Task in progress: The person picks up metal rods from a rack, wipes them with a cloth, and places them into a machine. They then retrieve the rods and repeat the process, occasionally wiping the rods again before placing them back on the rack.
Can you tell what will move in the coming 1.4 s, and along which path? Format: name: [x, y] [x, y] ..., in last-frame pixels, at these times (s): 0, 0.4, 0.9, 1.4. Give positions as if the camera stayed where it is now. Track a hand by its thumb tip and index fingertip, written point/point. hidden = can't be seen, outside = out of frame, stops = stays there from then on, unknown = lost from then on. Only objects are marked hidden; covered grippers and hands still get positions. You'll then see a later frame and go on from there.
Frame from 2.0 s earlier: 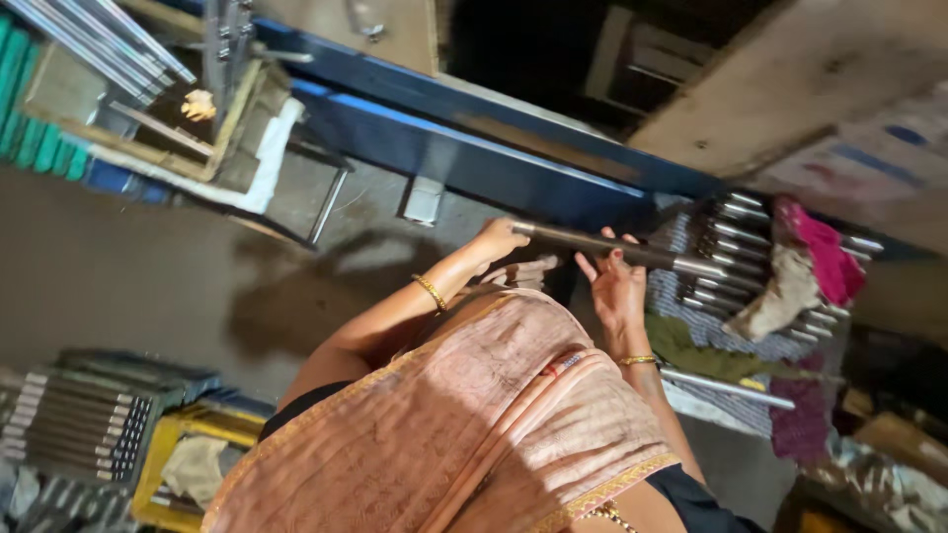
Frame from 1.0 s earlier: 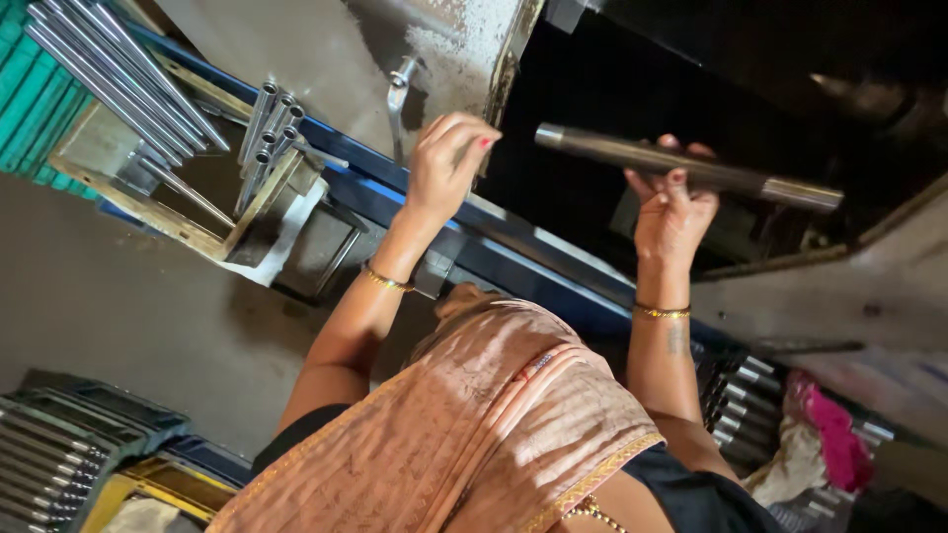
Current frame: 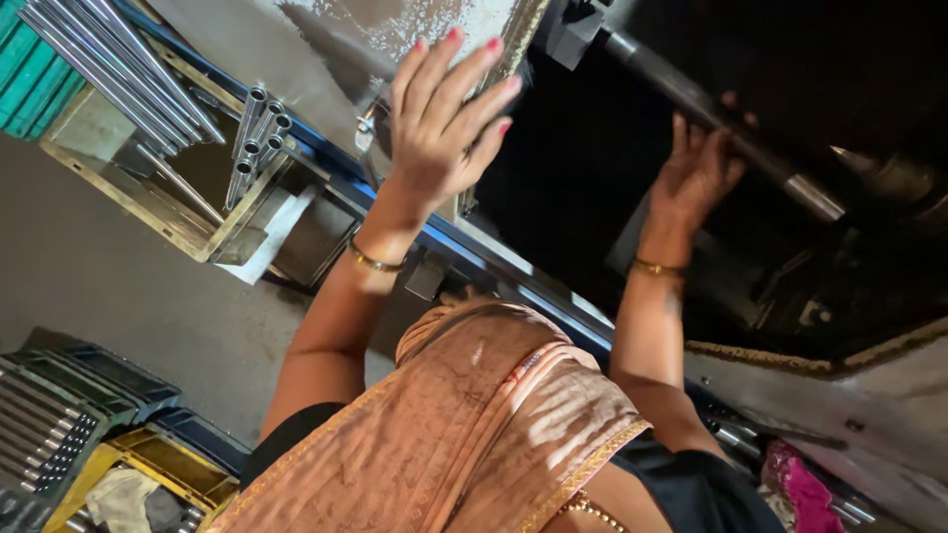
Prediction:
dark metal rod with shiny ends: [723, 126] [712, 97] [708, 79] [710, 69]
left hand: [495, 113]/[512, 86] [503, 93]/[526, 75] [503, 97]/[525, 85] [508, 91]/[529, 80]
right hand: [724, 133]/[750, 116] [707, 103]/[731, 83] [707, 82]/[720, 65] [710, 72]/[718, 56]

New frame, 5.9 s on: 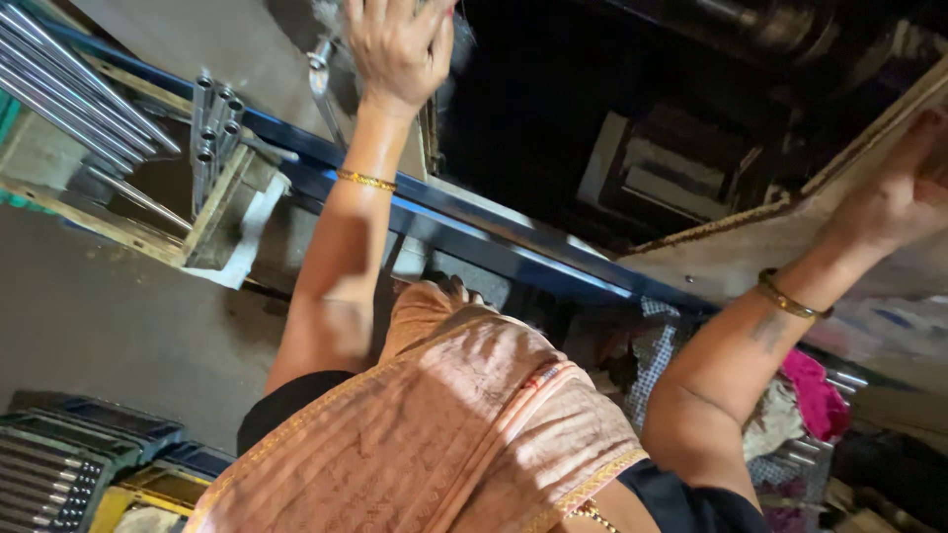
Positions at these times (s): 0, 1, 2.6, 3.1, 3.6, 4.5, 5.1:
sliding machine door with metal handle: [274, 52] [274, 52] [274, 52] [268, 43] [310, 85] [508, 108] [471, 150]
right hand: [929, 123]/[930, 111] [935, 145]/[918, 127] outside outside outside [825, 273]/[864, 231] [754, 284]/[785, 257]

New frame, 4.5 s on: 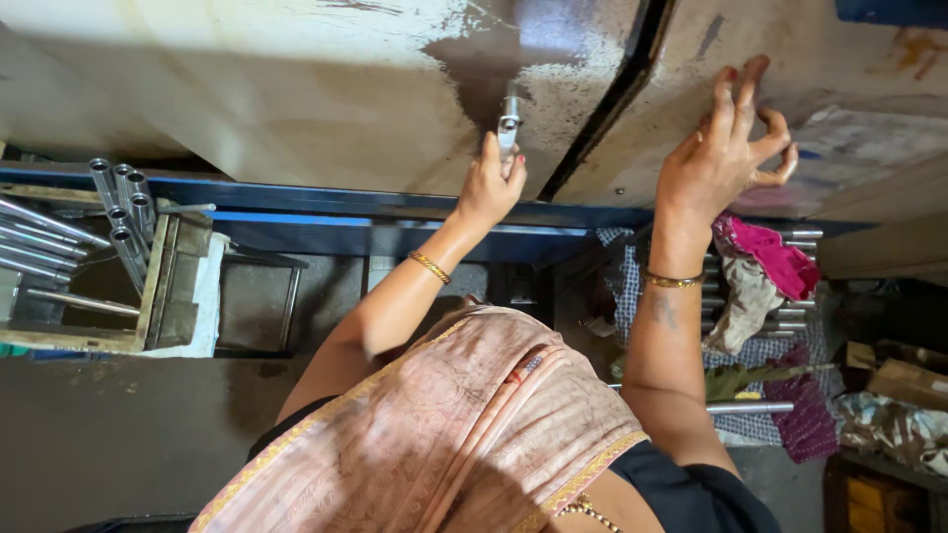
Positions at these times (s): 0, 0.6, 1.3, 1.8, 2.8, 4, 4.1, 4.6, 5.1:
sliding machine door with metal handle: [385, 89] [369, 142] [401, 164] stops
beige and pink cloth: [758, 278] [758, 278] [758, 278] [786, 301] [674, 343] [748, 359] [752, 356] [769, 377] [722, 430]
left hand: [522, 158]/[506, 140] [522, 204]/[502, 163] [466, 368]/[465, 351] [582, 357]/[585, 337] [655, 294]/[662, 288] [720, 321]/[729, 326] [732, 335]/[732, 341] [574, 316]/[579, 301] [387, 382]/[405, 361]
right hand: [710, 132]/[723, 78] [664, 171]/[678, 133] [663, 342]/[689, 320] [748, 305]/[760, 284] [664, 337]/[676, 285] [739, 302]/[724, 287] [754, 295]/[736, 281] [726, 264]/[753, 249] [456, 330]/[451, 307]

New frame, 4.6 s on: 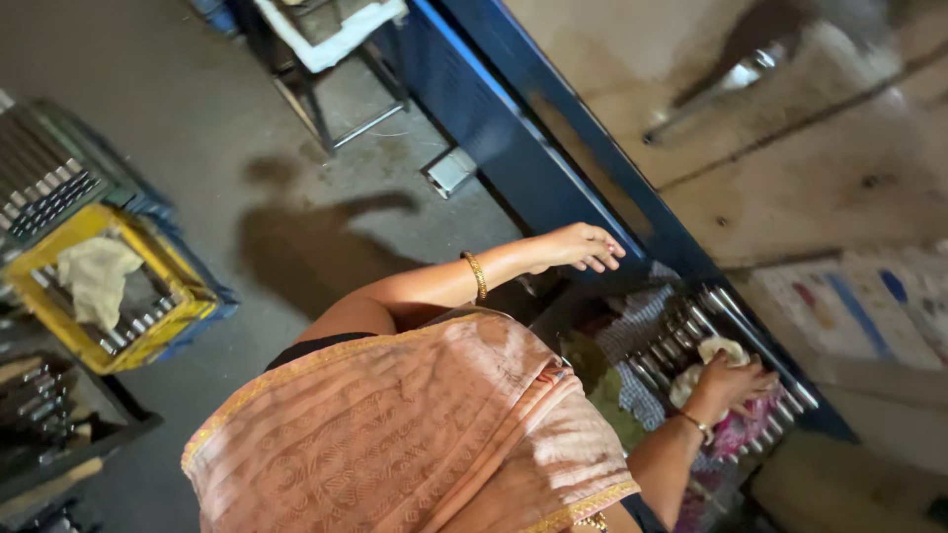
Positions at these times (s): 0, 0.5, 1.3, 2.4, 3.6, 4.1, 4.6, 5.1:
beige and pink cloth: [723, 392] [668, 379] hidden hidden hidden hidden hidden hidden
left hand: [611, 254]/[620, 255] [457, 158]/[476, 163] [313, 35]/[333, 38] outside outside outside outside outside
right hand: [737, 338]/[766, 346] [507, 204]/[520, 186] [411, 120]/[420, 112] outside outside outside outside outside

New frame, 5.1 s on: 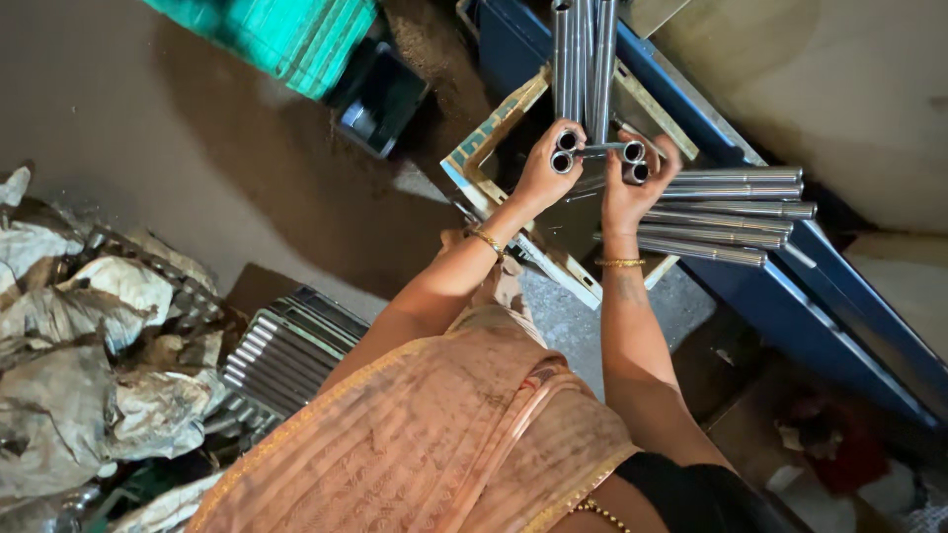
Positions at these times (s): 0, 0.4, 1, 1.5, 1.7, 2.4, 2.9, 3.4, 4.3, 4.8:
pair of shiny steel tubes: [564, 152] [539, 147] [517, 172] [312, 122] [303, 110] [334, 123] [349, 135] [349, 139] [343, 133] [343, 133]
pair of shiny steel tubes: [622, 163] [624, 181] [618, 216] [386, 121] [339, 93] [371, 108] [373, 144] [373, 149] [364, 146] [364, 146]
left hand: [580, 159]/[579, 136] [559, 157]/[554, 139] [538, 176]/[525, 157] [326, 112]/[301, 92] [318, 107]/[293, 88] [344, 112]/[324, 103] [354, 136]/[335, 131] [351, 146]/[330, 138] [374, 130]/[383, 119] [613, 57]/outside
right hand: [608, 152]/[651, 143] [604, 170]/[622, 158] [598, 202]/[621, 186] [372, 118]/[387, 107] [330, 99]/[334, 76] [358, 114]/[356, 98] [365, 164]/[356, 149] [360, 156]/[357, 148] [371, 131]/[366, 110] [629, 46]/[637, 4]

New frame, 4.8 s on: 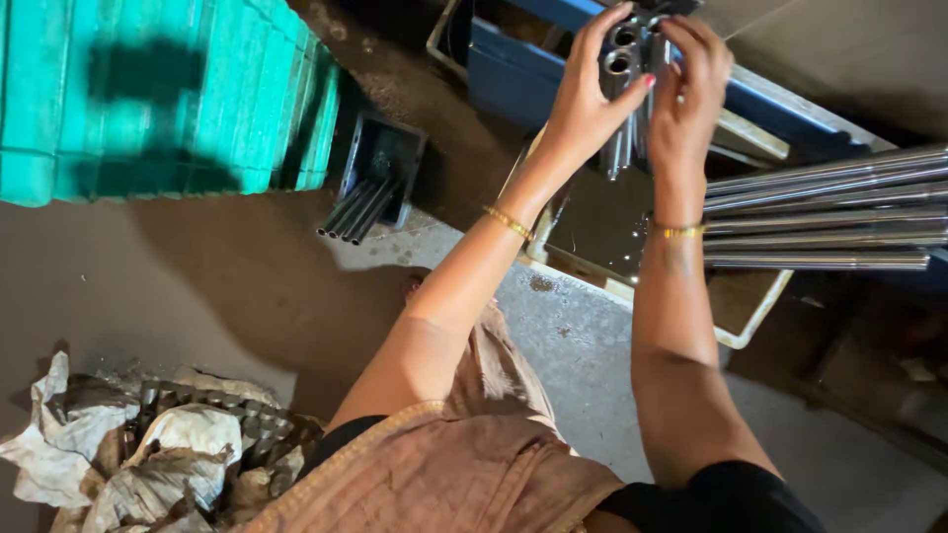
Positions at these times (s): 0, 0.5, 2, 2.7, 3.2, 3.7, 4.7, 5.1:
pair of shiny steel tubes: [618, 101] [616, 100] [332, 209] [313, 190] [352, 198] stops
pair of shiny steel tubes: [647, 89] [647, 89] hidden [377, 180] [393, 204] [399, 213] [388, 217] [388, 217]
left hand: [645, 80]/[622, 13] [628, 65]/[612, 38] [380, 178]/[352, 166] [335, 178]/[317, 173] [367, 199]/[346, 194] [362, 215]/[342, 203] [359, 234]/[339, 221] [399, 201]/[395, 188]
right hand: [663, 63]/[665, 17] [638, 56]/[634, 21] unknown

